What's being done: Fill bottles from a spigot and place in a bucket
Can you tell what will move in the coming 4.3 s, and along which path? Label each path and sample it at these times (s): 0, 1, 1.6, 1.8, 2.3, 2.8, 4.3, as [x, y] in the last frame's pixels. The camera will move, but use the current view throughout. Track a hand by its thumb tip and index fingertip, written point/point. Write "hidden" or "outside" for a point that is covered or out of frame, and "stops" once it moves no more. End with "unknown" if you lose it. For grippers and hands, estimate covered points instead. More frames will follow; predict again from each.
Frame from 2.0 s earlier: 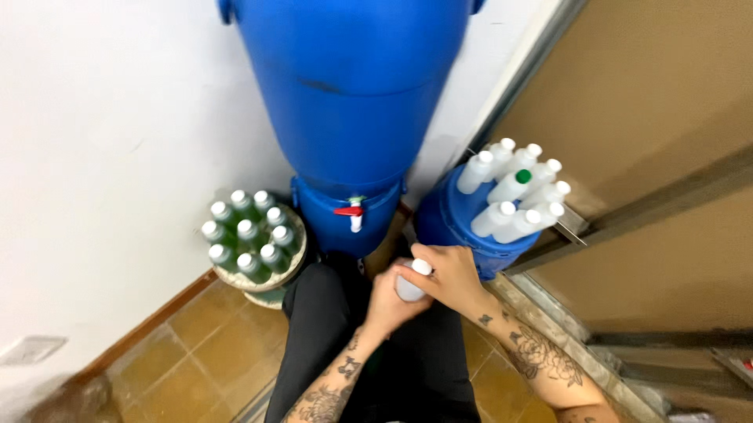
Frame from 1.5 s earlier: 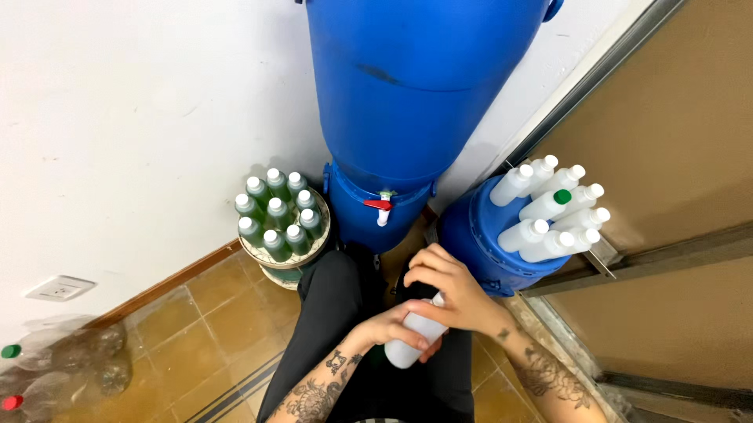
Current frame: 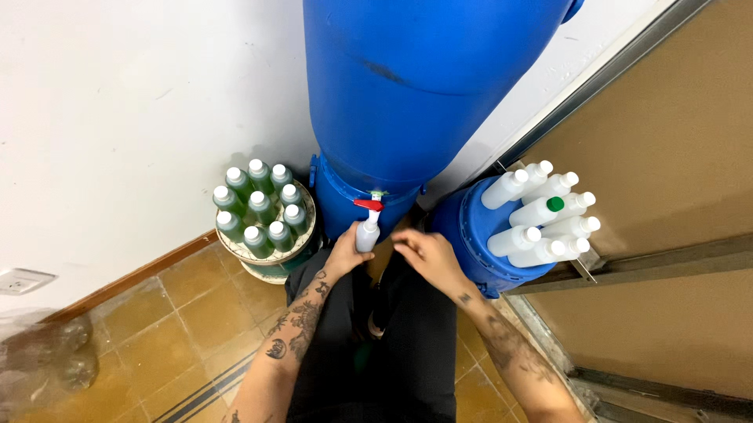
white bottle cap: hidden hidden hidden hidden [449, 286] [444, 279] [422, 257]
right hand: [396, 247]/[391, 239] [372, 216]/[372, 222] [381, 218]/[374, 208] [414, 235]/[425, 248] [439, 288]/[455, 278] [439, 276]/[442, 269] [415, 258]/[425, 255]

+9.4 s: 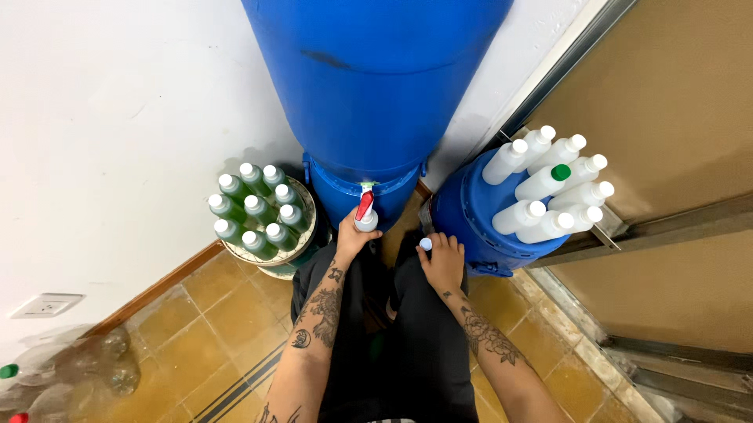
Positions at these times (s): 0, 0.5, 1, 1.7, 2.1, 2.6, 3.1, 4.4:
translucent plastic bottle: [366, 221] [365, 220] [366, 221] [366, 219] [367, 219] [366, 220] [365, 222] [397, 274]
white bottle cap: [426, 243] [429, 242] hidden hidden hidden hidden hidden [411, 274]
left hand: [383, 235]/[371, 214] [382, 233]/[370, 213] [381, 234]/[370, 213] [383, 231]/[370, 212] [384, 231]/[373, 209] [382, 232]/[371, 209] [382, 234]/[368, 210] [413, 299]/[408, 269]
right hand: [416, 246]/[428, 242] [428, 243]/[430, 237] [425, 246]/[428, 252] [402, 216]/[394, 204] [368, 214]/[371, 196] [370, 214]/[374, 201] [358, 205]/[368, 198] [407, 286]/[402, 269]

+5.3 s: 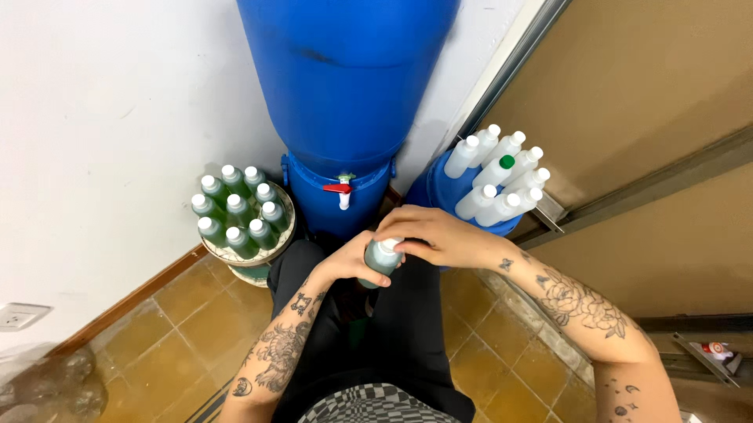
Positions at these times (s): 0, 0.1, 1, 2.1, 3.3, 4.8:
translucent plastic bottle: [379, 263] [379, 264] [381, 285] [411, 222] [457, 184] [457, 184]
translucent plastic bottle: [474, 202] [474, 202] [474, 202] [474, 202] [475, 202] [363, 317]
white bottle cap: [389, 244] [392, 243] [401, 262] [428, 211] [469, 170] [469, 170]
white bottle cap: [488, 190] [488, 190] [488, 190] [488, 190] hidden [371, 276]
left hand: [392, 288]/[397, 263] [391, 289]/[399, 265] [371, 312]/[401, 293] [391, 265]/[382, 225] [344, 278]/[343, 268] [386, 324]/[385, 310]
right hand: [393, 246]/[371, 239] [396, 248]/[376, 243] [397, 271]/[394, 254] [425, 216]/[427, 204] [469, 188]/[497, 185] [343, 281]/[365, 274]

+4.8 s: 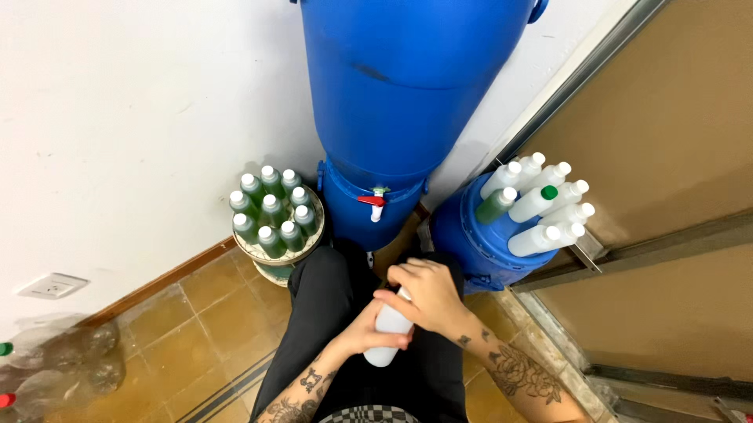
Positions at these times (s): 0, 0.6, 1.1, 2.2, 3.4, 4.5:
translucent plastic bottle: [388, 331] [391, 305] [374, 238] [376, 235] stops
white bottle cap: [405, 291] [447, 264] [449, 279] hidden hidden [433, 260]
left hand: [411, 342]/[412, 327] [404, 305]/[411, 287] [392, 242]/[379, 224] [390, 248]/[385, 224] [388, 246]/[376, 219] [389, 245]/[375, 222]
right hand: [375, 293]/[396, 288] [443, 270]/[431, 273] [427, 282]/[417, 280] [379, 213]/[376, 219] [426, 256]/[427, 258] [424, 259]/[432, 254]

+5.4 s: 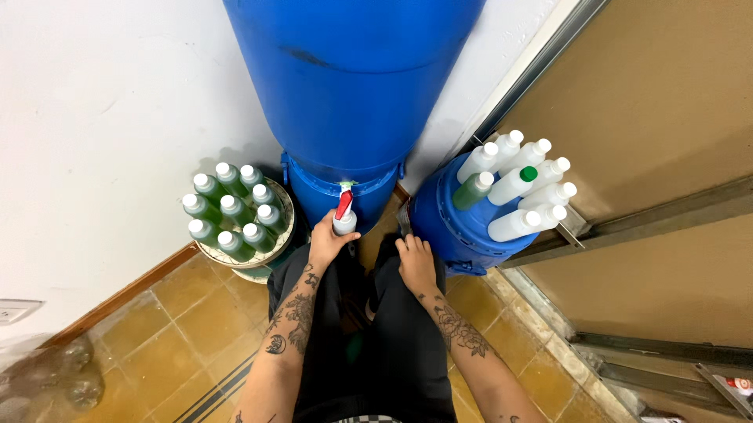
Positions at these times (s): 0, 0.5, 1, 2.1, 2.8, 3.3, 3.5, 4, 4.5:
right hand: [403, 254]/[399, 247] [388, 249]/[396, 255] stops

